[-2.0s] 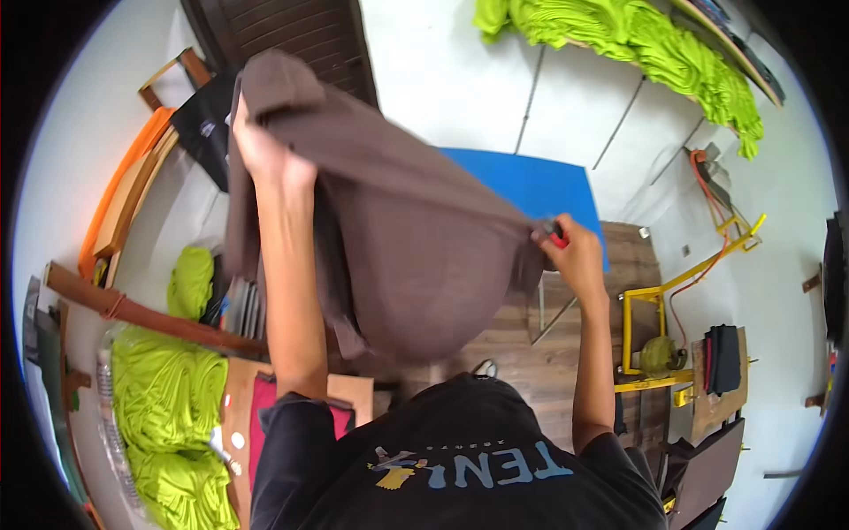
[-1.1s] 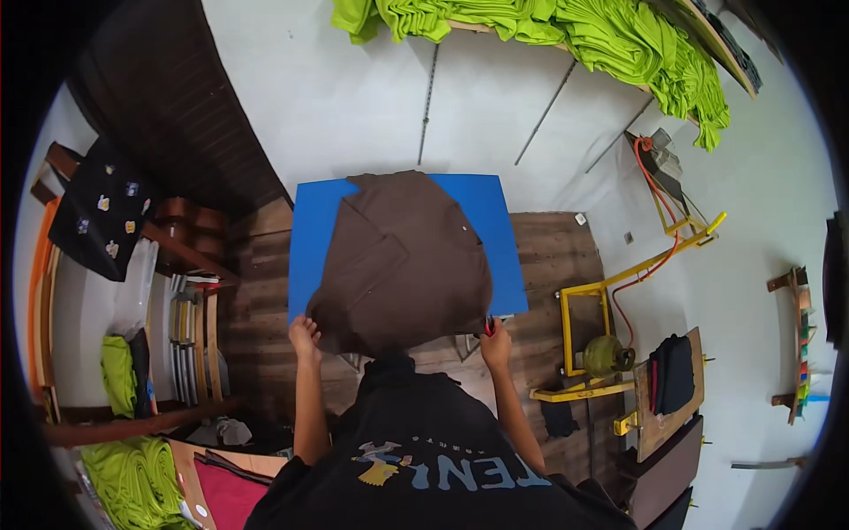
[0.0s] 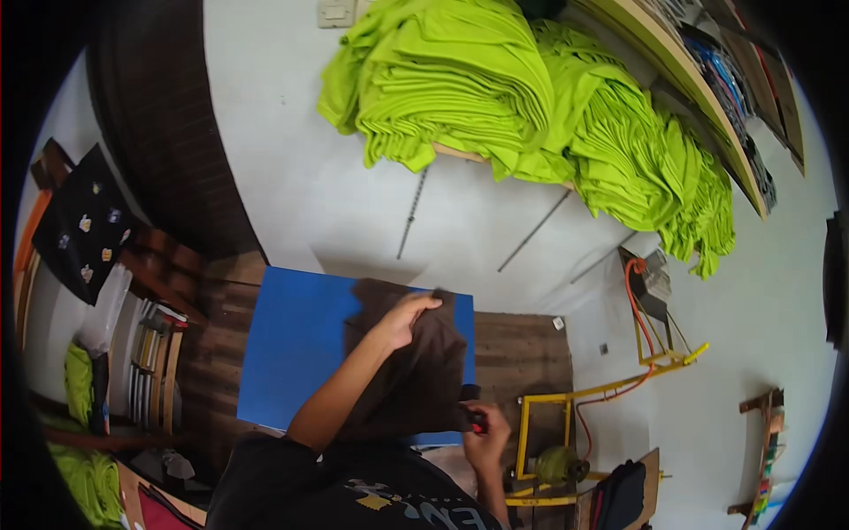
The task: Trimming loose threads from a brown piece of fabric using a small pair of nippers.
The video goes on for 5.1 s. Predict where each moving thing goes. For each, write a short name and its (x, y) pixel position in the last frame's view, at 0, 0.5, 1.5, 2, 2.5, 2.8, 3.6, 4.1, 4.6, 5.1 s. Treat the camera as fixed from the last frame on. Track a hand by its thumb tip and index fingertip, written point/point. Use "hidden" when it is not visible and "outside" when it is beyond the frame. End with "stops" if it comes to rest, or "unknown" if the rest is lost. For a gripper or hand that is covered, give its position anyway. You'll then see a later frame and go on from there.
brown fabric garment: (414, 368) (345, 400) (241, 382) (229, 384) (227, 380) (233, 395) (259, 406) (306, 414) (295, 417) (280, 388)
red thread nippers: (478, 423) (469, 415) (212, 471) (230, 439) (205, 441) (248, 432) (302, 439) (379, 463) (369, 454) (335, 427)
left hand: (435, 304)/(441, 301) (345, 381)/(339, 324) (289, 390)/(297, 386) (265, 431)/(273, 424) (267, 406)/(273, 399) (259, 417)/(264, 408) (262, 425)/(258, 399) (300, 424)/(292, 414) (300, 433)/(297, 386) (289, 402)/(288, 376)
right hand: (461, 418)/(470, 408) (437, 417)/(449, 394) (196, 465)/(200, 462) (219, 438)/(223, 429) (197, 452)/(198, 443) (233, 434)/(239, 431) (281, 447)/(297, 440) (352, 455)/(362, 451) (344, 446)/(351, 438) (320, 432)/(337, 415)

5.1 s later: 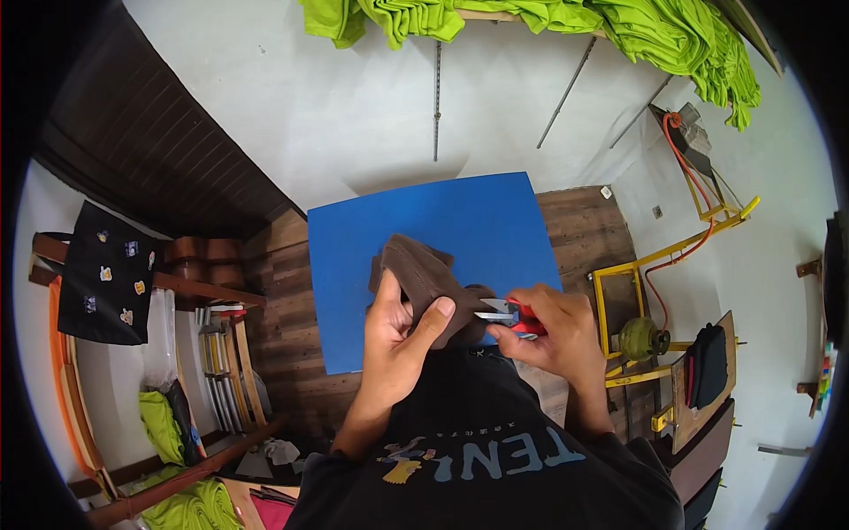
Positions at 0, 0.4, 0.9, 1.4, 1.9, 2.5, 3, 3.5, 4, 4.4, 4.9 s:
brown fabric garment: (427, 285) (411, 259) (399, 254) (402, 258) (426, 271) (490, 302) (609, 337) (646, 347) (672, 319) (629, 303) (597, 299)
red thread nippers: (511, 315) (488, 288) (496, 281) (478, 290) (528, 271) (610, 274) (662, 338) (687, 345) (698, 323) (660, 339) (633, 317)
left hand: (449, 298)/(432, 264) (440, 272)/(425, 246) (422, 266)/(410, 234) (430, 280)/(415, 245) (456, 295)/(434, 246) (507, 326)/(491, 281) (637, 351)/(601, 290) (667, 360)/(649, 317) (694, 333)/(688, 299) (644, 325)/(643, 312) (626, 338)/(614, 291)
right hand: (492, 332)/(509, 297) (468, 298)/(494, 274) (465, 285)/(490, 279) (459, 298)/(485, 281) (501, 275)/(503, 279) (585, 277)/(575, 292) (641, 356)/(640, 344) (667, 359)/(671, 342) (684, 327)/(686, 320) (649, 362)/(648, 334) (625, 332)/(629, 305)

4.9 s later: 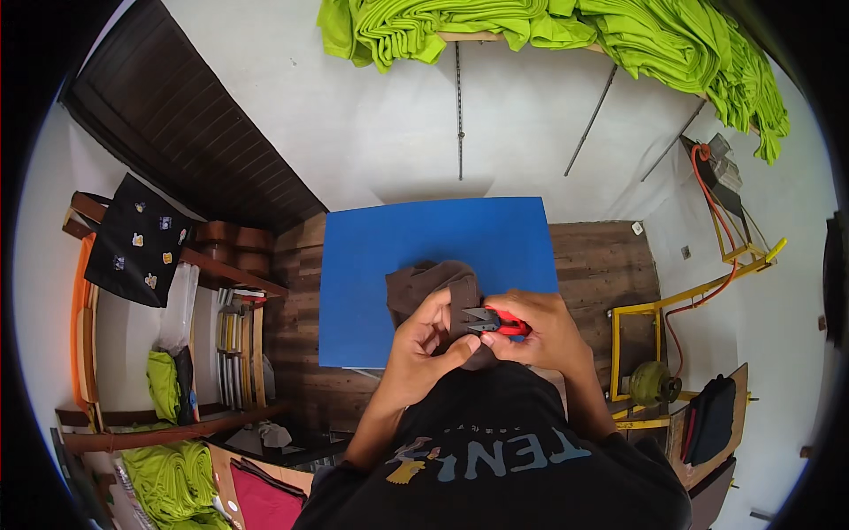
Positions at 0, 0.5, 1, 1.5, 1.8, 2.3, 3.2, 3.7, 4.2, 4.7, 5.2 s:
brown fabric garment: (438, 291) (441, 297) (456, 323) (405, 320) (401, 314) (470, 305) (455, 359) (422, 337) (424, 298) (501, 333) (492, 419)
red thread nippers: (497, 322) (498, 342) (515, 348) (462, 356) (457, 334) (536, 322) (512, 385) (484, 348) (491, 315) (578, 323) (608, 381)
left hand: (475, 341)/(466, 288) (479, 361)/(471, 303) (497, 403)/(503, 348) (439, 369)/(434, 335) (433, 377)/(431, 318) (525, 376)/(522, 302) (486, 429)/(486, 367) (462, 397)/(457, 333) (475, 356)/(472, 315) (525, 373)/(528, 329) (481, 468)/(502, 374)
right hand: (488, 337)/(489, 307) (487, 354)/(493, 333) (501, 354)/(513, 334) (450, 367)/(457, 346) (446, 343)/(451, 320) (521, 331)/(533, 308) (498, 397)/(506, 376) (470, 360)/(479, 340) (482, 325)/(489, 303) (546, 334)/(564, 312) (553, 391)/(595, 370)

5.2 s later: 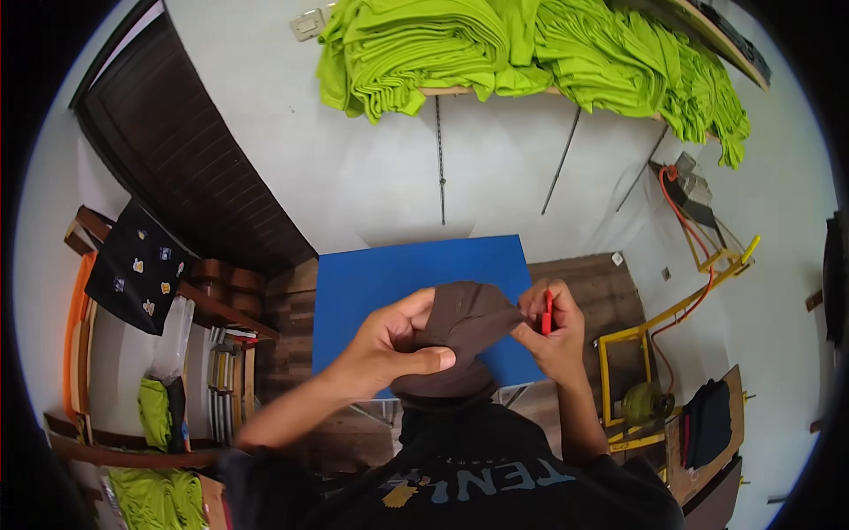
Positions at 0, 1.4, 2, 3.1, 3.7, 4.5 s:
brown fabric garment: (462, 334) (444, 343) (462, 332) (471, 335) (463, 301) (441, 280)
red thread nippers: (547, 314) (488, 350) (501, 345) (538, 312) (525, 279) (468, 299)
left hand: (454, 350)/(462, 291) (465, 362)/(450, 363) (482, 366)/(477, 355) (480, 373)/(472, 325) (473, 335)/(461, 292) (453, 308)/(454, 287)
right hand: (507, 326)/(535, 307) (479, 359)/(494, 345) (492, 355)/(502, 338) (518, 312)/(520, 314) (503, 281)/(506, 290) (464, 306)/(470, 295)

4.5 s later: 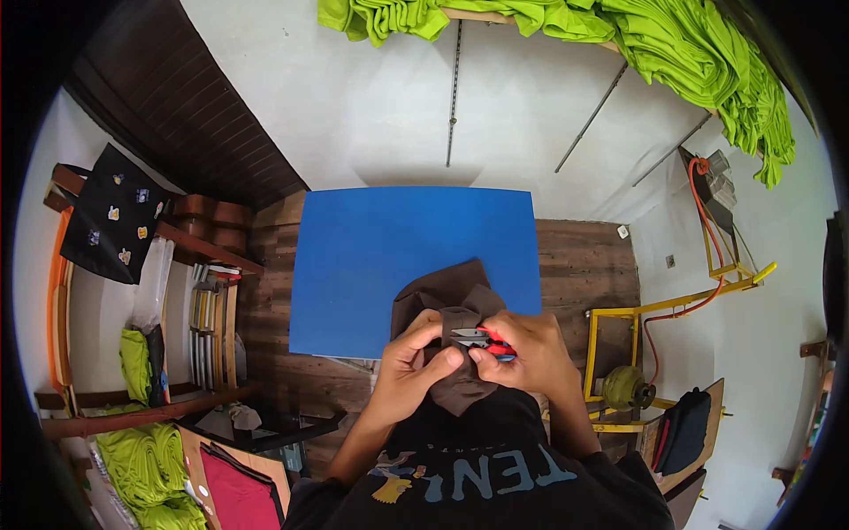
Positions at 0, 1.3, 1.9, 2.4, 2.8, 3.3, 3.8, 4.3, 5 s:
brown fabric garment: (448, 311) (428, 482) (446, 477) (434, 440) (415, 413) (398, 425) (430, 438) (431, 430) (453, 422)
red thread nippers: (486, 341) (489, 485) (510, 486) (497, 462) (485, 431) (469, 456) (487, 472) (468, 456) (491, 431)
left hand: (463, 361)/(467, 324) outside/(470, 493) (476, 525)/(489, 503) (464, 485)/(474, 466) (461, 471)/(461, 457) (433, 477)/(435, 479) (454, 518)/(464, 458) (441, 471)/(448, 455) (466, 470)/(468, 409)
right hand: (478, 351)/(490, 336) (466, 495)/(489, 483) (492, 493)/(508, 481) (481, 473)/(496, 458) (470, 443)/(482, 428) (450, 466)/(468, 452) (459, 481)/(480, 461) (454, 460)/(473, 449) (476, 439)/(494, 428)

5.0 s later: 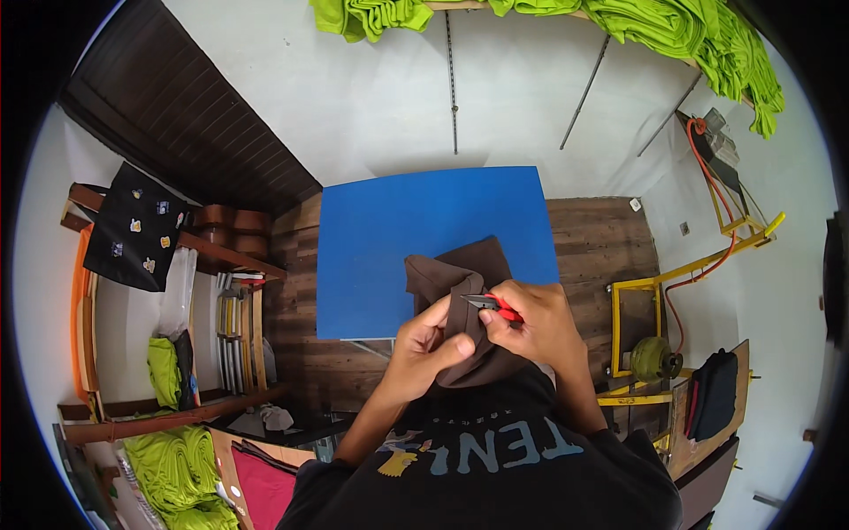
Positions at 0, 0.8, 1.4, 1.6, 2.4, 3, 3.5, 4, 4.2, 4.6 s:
brown fabric garment: (458, 291) (465, 231) (505, 234) (504, 236) (491, 237) (468, 245) (418, 282) (480, 401) (451, 420) (437, 398)
red thread nippers: (495, 306) (503, 240) (534, 267) (537, 267) (532, 254) (531, 250) (542, 242) (670, 326) (636, 351) (541, 367)
left hand: (474, 340)/(471, 283) (486, 275)/(472, 218) (511, 278)/(514, 260) (518, 285)/(521, 274) (527, 298)/(514, 282) (475, 247)/(490, 231) (338, 301)/(342, 218) (454, 388)/(534, 423) (435, 435)/(490, 468) (385, 402)/(434, 395)
right hand: (482, 317)/(496, 302) (494, 246)/(503, 231) (521, 274)/(537, 258) (524, 277)/(539, 261) (521, 260)/(534, 246) (499, 251)/(509, 227) (511, 237)/(515, 238) (641, 318)/(619, 317) (636, 321)/(609, 317) (512, 375)/(516, 373)

